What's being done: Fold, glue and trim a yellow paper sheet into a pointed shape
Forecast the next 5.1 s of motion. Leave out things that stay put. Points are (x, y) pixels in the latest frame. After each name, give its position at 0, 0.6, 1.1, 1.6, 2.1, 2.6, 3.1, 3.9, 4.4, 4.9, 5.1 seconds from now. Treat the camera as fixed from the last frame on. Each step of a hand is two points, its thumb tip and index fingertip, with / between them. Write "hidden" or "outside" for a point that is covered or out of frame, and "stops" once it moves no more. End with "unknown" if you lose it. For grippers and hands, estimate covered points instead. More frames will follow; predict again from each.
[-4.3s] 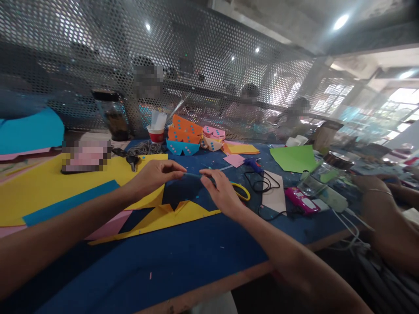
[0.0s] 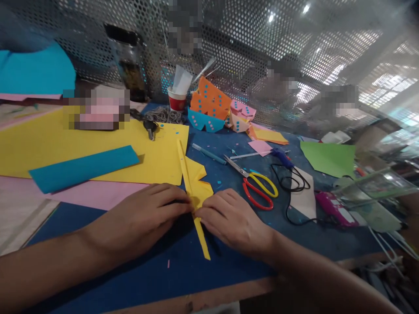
left hand: (173, 205)/(192, 212) (175, 207)/(191, 215) (174, 208)/(192, 215) (174, 209)/(191, 217) (181, 214)/(194, 216) (191, 203)/(192, 213) (187, 202)/(186, 209) (188, 200)/(188, 205) (188, 197)/(191, 202) (188, 204)/(192, 207) (187, 205)/(191, 208)
right hand: (200, 215)/(198, 217) (199, 215)/(198, 216) (197, 215)/(198, 215) (196, 212)/(196, 214) (194, 211)/(196, 212) (194, 211)/(198, 213) (191, 210)/(199, 212) (192, 210)/(201, 213) stops

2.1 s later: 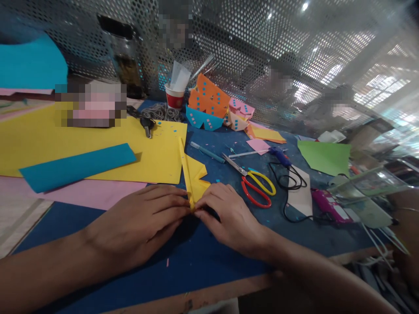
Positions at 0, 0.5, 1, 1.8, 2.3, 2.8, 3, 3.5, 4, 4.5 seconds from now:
left hand: (179, 213)/(193, 215) (190, 202)/(191, 212) (185, 201)/(185, 208) (186, 199)/(186, 204) (186, 196)/(190, 201) (187, 202)/(191, 205) (186, 204)/(190, 206) (182, 206)/(188, 207) (175, 207)/(192, 207) (169, 209)/(191, 213)

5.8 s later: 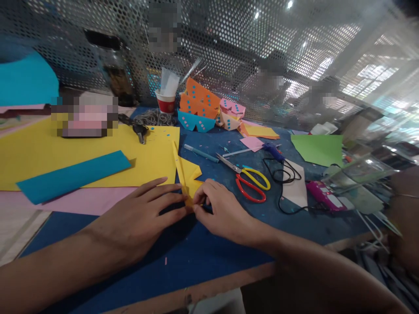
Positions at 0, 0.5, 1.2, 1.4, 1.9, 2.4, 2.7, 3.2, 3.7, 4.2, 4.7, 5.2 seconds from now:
red and yellow handled scissors: (244, 176) (244, 176) (244, 176) (244, 176) (244, 176) (244, 176) (244, 176) (244, 176) (244, 176) (240, 173) (269, 169) (206, 179)
left hand: (161, 215)/(187, 213) (160, 214)/(186, 212) (160, 217)/(188, 213) (161, 216)/(188, 211) (156, 216)/(187, 210) (160, 211)/(191, 208) (174, 203)/(189, 208) (173, 202)/(192, 205) (173, 199)/(190, 203) (171, 197)/(190, 202) (172, 196)/(191, 201) (165, 193)/(187, 201)
right hand: (197, 206)/(198, 204) (199, 206)/(197, 204) (201, 206)/(197, 204) (201, 206)/(197, 204) (196, 204)/(194, 206) (194, 214)/(189, 220) (193, 215)/(188, 222) (204, 170)/(218, 203) (209, 171)/(218, 184) (243, 182)/(249, 177) (250, 181)/(263, 180) (182, 177)/(197, 201)

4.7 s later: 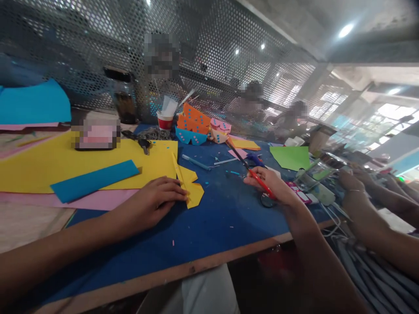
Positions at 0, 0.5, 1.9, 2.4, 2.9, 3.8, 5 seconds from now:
red and yellow handled scissors: (249, 171) (203, 176) (201, 178) (202, 180) (196, 182) (200, 180) hidden
left hand: (173, 197)/(189, 202) (167, 195)/(186, 201) (164, 196)/(186, 202) (164, 197)/(186, 203) (164, 197)/(186, 203) (163, 197)/(186, 203) (175, 198)/(188, 198)
right hand: (236, 181)/(247, 181) (187, 175)/(196, 197) (183, 186)/(194, 200) (177, 194)/(191, 196) (172, 196)/(187, 197) (178, 192)/(189, 195) unknown

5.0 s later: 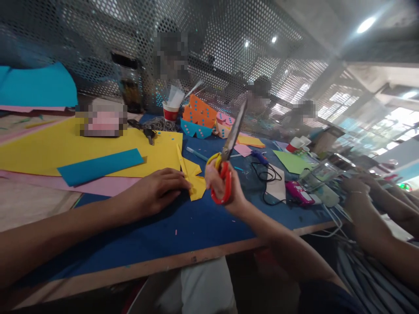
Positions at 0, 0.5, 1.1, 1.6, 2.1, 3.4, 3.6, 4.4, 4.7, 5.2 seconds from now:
folded yellow paper piece: (191, 179) (193, 180) (192, 179) (209, 193) (200, 181) (187, 186) (190, 177) (193, 185) (193, 183) (193, 187)
left hand: (179, 189)/(191, 190) (185, 195)/(195, 189) (189, 195)/(191, 164) (179, 196)/(188, 204) (171, 170)/(173, 176) (171, 163)/(170, 158) (166, 160)/(167, 148) (188, 196)/(199, 196) (186, 198)/(198, 200) (186, 201)/(199, 204)

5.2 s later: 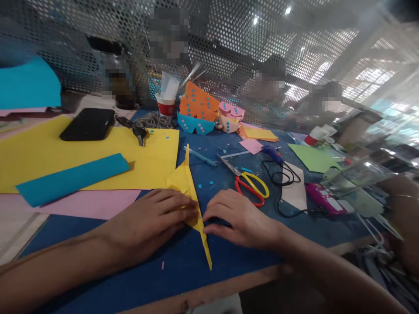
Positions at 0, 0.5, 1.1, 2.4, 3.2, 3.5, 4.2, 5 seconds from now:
folded yellow paper piece: (189, 197) (189, 198) (189, 199) (187, 192) (186, 191) (186, 189) stops
left hand: (180, 216)/(197, 218) (181, 218)/(189, 221) (182, 213)/(185, 217) (175, 215)/(190, 221) (178, 215)/(193, 220) (175, 216)/(193, 220) (174, 220)/(192, 220) (171, 220)/(195, 218)
right hand: (201, 229)/(202, 224) (204, 220)/(201, 223) (202, 229)/(202, 223) (205, 220)/(202, 220) (197, 211)/(204, 215) (199, 210)/(204, 214) (200, 206)/(205, 213) (201, 206)/(205, 211)

